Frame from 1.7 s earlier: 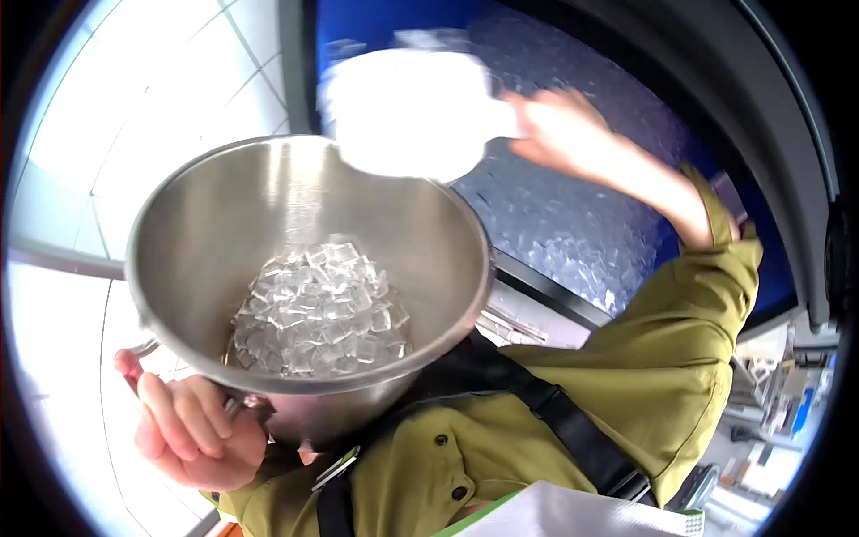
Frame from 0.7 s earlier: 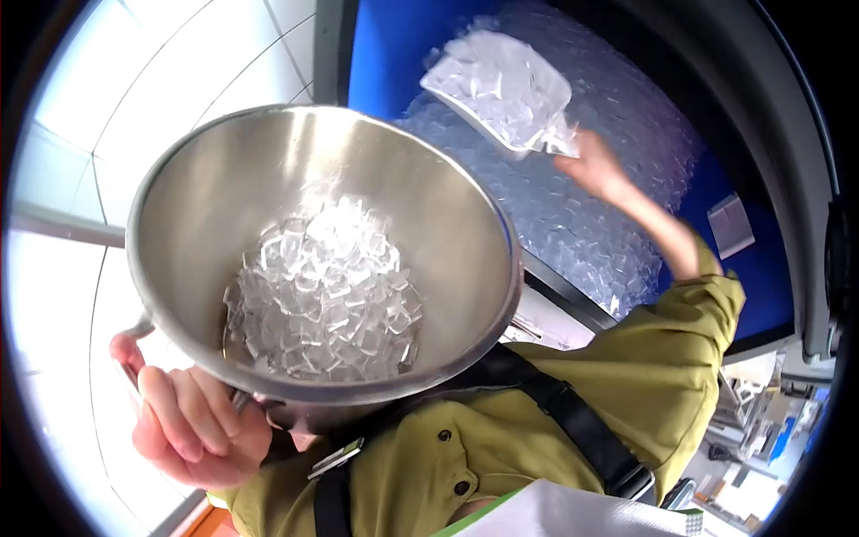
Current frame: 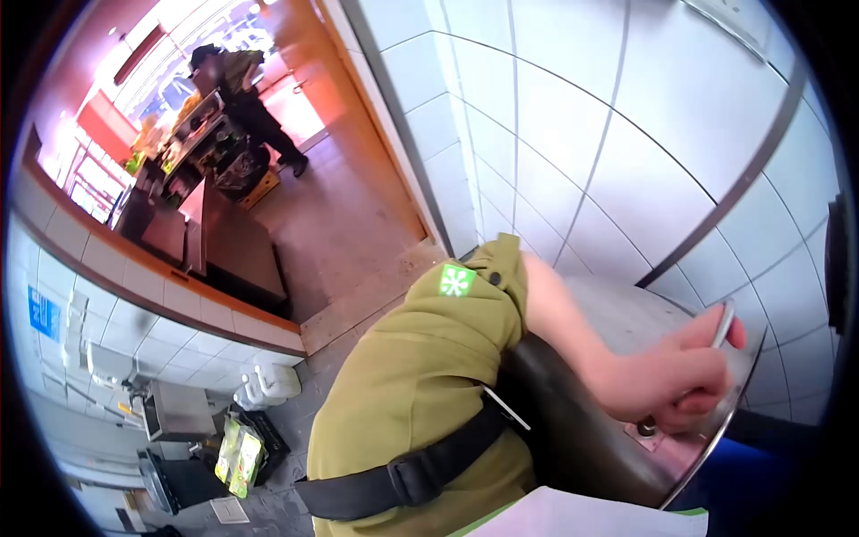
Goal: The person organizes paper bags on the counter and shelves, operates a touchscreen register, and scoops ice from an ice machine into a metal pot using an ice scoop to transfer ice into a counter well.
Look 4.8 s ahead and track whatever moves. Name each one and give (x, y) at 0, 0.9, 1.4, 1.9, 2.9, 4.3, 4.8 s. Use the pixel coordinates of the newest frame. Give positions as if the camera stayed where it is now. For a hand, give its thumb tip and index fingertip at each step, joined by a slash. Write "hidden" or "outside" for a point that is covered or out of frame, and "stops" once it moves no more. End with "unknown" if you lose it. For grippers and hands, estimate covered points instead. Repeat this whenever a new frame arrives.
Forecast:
stainless steel pot: (624, 396) (710, 451) (683, 446) (670, 458) (680, 455) (682, 442) (680, 450)
white plastic ice scoop: hidden outside (636, 532) (709, 503) (701, 503) outside (673, 529)
left hand: (722, 372)/(737, 343) (734, 347)/(747, 341) (725, 338)/(738, 328) (721, 343)/(745, 336) (716, 340)/(738, 333) (702, 323)/(723, 312) (709, 342)/(733, 337)
right hand: (666, 503)/(679, 500) outside (618, 536)/outside outside outside outside outside

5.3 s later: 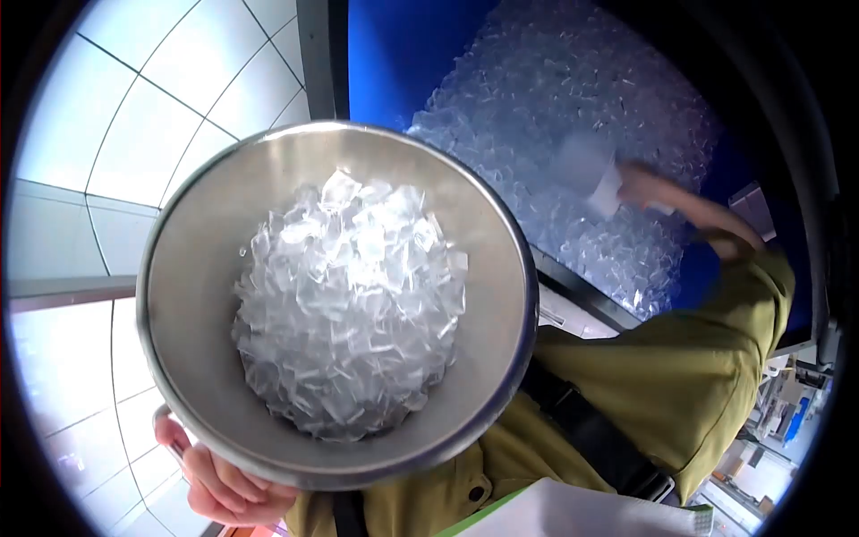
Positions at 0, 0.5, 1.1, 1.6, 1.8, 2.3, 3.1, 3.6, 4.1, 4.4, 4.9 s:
stainless steel pot: (337, 305) (335, 307) (321, 325) (321, 303) (326, 313) (300, 320) (349, 309) (347, 302) (330, 322) (327, 326) (325, 307)
white plastic ice scoop: (593, 175) (533, 142) (576, 118) (516, 108) (524, 86) (589, 167) (467, 114) (487, 186) (503, 76) (526, 78) (470, 163)
left hand: (197, 469)/(173, 441) (194, 459)/(168, 428) (204, 476)/(175, 432) (199, 460)/(182, 448) (203, 467)/(180, 449) (197, 463)/(174, 444) (214, 478)/(184, 437) (195, 457)/(199, 454) (212, 477)/(182, 446) (213, 477)/(183, 448) (205, 473)/(178, 435)
right hand: (612, 178)/(600, 164) (531, 156)/(538, 145) (630, 164)/(625, 146) (515, 138)/(522, 137) (547, 137)/(551, 126) (609, 181)/(599, 159) (583, 146)/(577, 120) (502, 194)/(506, 190) (565, 140)/(565, 121) (637, 126)/(630, 108) (481, 179)/(486, 167)

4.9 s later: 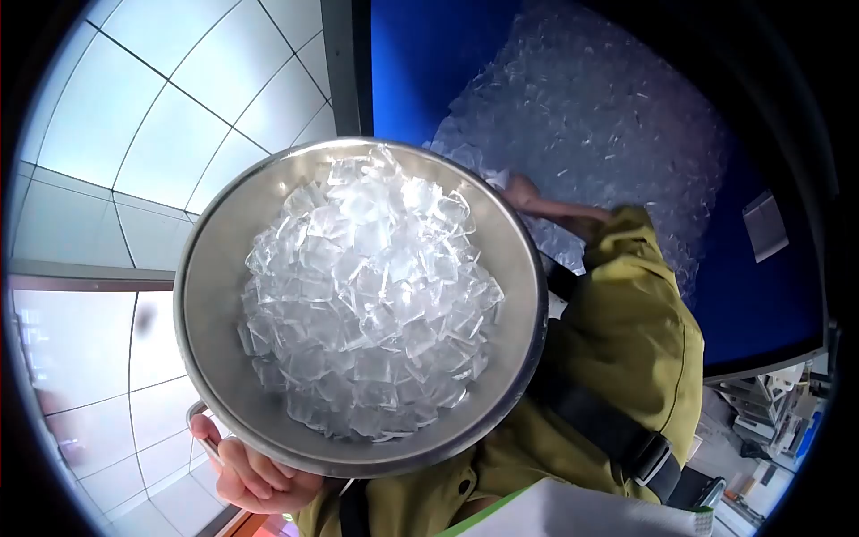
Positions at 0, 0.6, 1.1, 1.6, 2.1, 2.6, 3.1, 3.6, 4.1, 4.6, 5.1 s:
stainless steel pot: (361, 307) (380, 318) (368, 308) (361, 329) (370, 325) (373, 330) (345, 338) (369, 323) (380, 506) outside outside
white plastic ice scoop: (494, 179) (454, 124) (497, 192) (522, 107) (651, 160) (758, 279) (767, 265) hidden hidden hidden hidden
left hand: (230, 461)/(205, 422) (242, 463)/(224, 440) (241, 462)/(217, 427) (243, 465)/(219, 432) (241, 463)/(228, 442) (240, 469)/(223, 446) (251, 463)/(224, 434) (325, 470)/(315, 462) outside outside outside
right hand: (505, 195)/(510, 183) (597, 151)/(586, 137) (524, 198)/(524, 189) (573, 161)/(570, 141) (666, 233)/(662, 212) (740, 263)/(743, 260) (519, 147)/(502, 163) (408, 141)/(401, 162) (307, 416)/(330, 419) (286, 535)/(295, 532) (278, 535)/(285, 532)

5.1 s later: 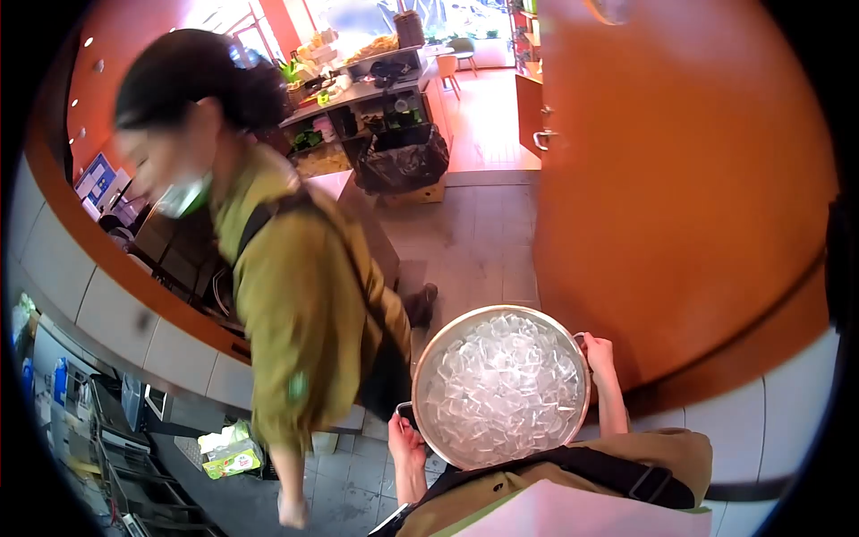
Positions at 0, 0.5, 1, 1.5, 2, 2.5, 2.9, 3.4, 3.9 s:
stainless steel pot: (501, 388) (503, 386) (480, 411) (469, 504) outside outside outside outside outside
left hand: (392, 413)/(402, 423) (397, 386)/(406, 397) (344, 431)/(355, 446) outside outside outside unknown
right hand: (586, 334)/(582, 349) (606, 341)/(597, 357) (615, 337)/(610, 361) (562, 409)/(564, 428) (492, 483)/(498, 498) (565, 481)/(572, 494) (655, 507)/(661, 517) (649, 501)/(651, 521) (338, 515)/(358, 534)

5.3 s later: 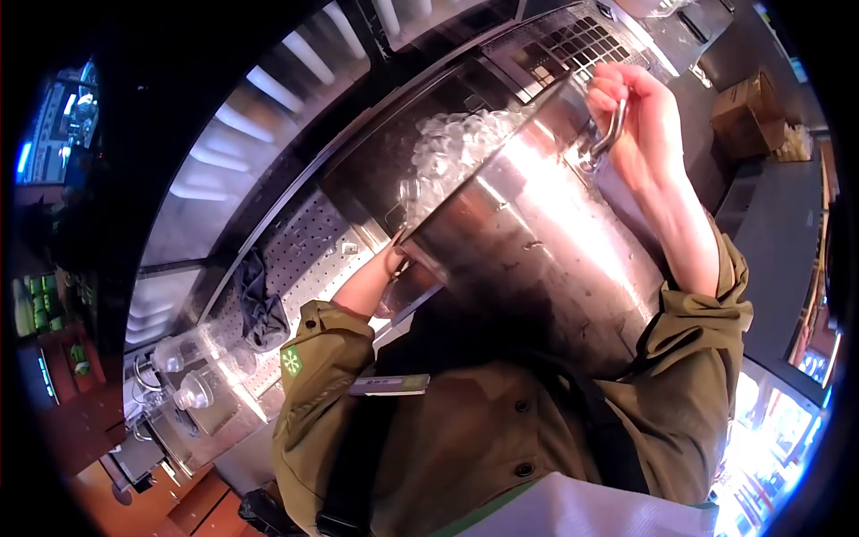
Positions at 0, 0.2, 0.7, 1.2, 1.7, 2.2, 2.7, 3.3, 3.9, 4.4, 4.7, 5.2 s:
stainless steel pot: (537, 235) (527, 220) (495, 207) (455, 149) (522, 185) (578, 286) (373, 502) (273, 500) (238, 517) (212, 517) (207, 517) (182, 498)
left hand: (442, 192)/(458, 198) (447, 178)/(461, 186) (454, 165)/(464, 173) (452, 161)/(462, 169) (433, 187)/(442, 191) (442, 269)/(449, 264) (356, 507)/(358, 506) (305, 531)/(305, 526) outside/(264, 536) (234, 536)/(233, 534) (227, 536)/(226, 533) (194, 515)/(194, 513)
right hand: (614, 68)/(614, 74) (569, 44)/(559, 46) (512, 9)/(498, 8) (531, 10)/(513, 10) (557, 4)/(537, 8) (753, 233)/(738, 223) (350, 494)/(344, 486) (223, 458)/(233, 460) (208, 494)/(214, 493) (192, 499)/(196, 499) (189, 502)/(193, 502) (168, 482)/(172, 482)

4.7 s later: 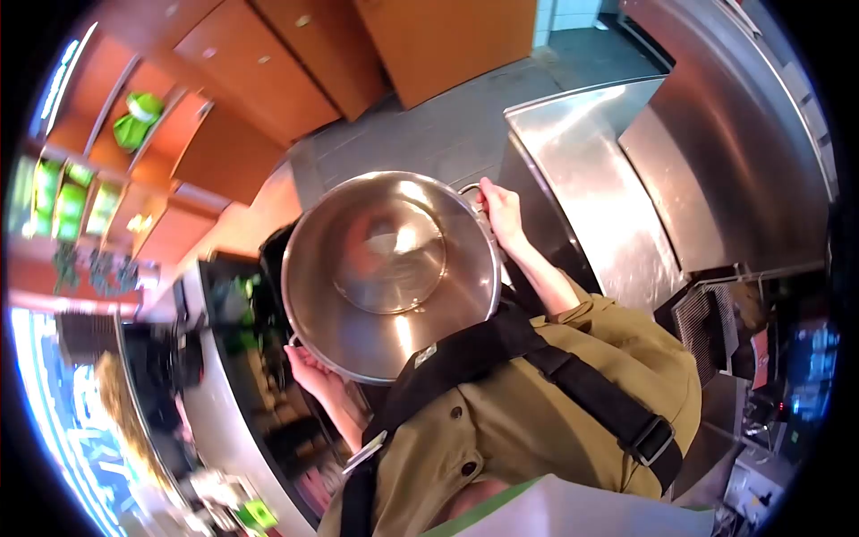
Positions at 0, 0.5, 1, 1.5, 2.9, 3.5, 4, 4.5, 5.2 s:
stainless steel pot: (391, 277) (409, 41) outside outside outside stops
white plastic ice scoop: hidden hidden hidden (727, 6) (727, 6) (712, 7) (705, 22) outside (691, 11)
left hand: (285, 348)/(305, 358) (321, 56)/(331, 59) outside outside outside outside outside stops
right hand: (485, 180)/(479, 204) (482, 20)/(477, 33) (579, 30)/(574, 31) outside outside (709, 2)/(710, 4) (706, 19)/(706, 20) outside (691, 7)/(694, 10)

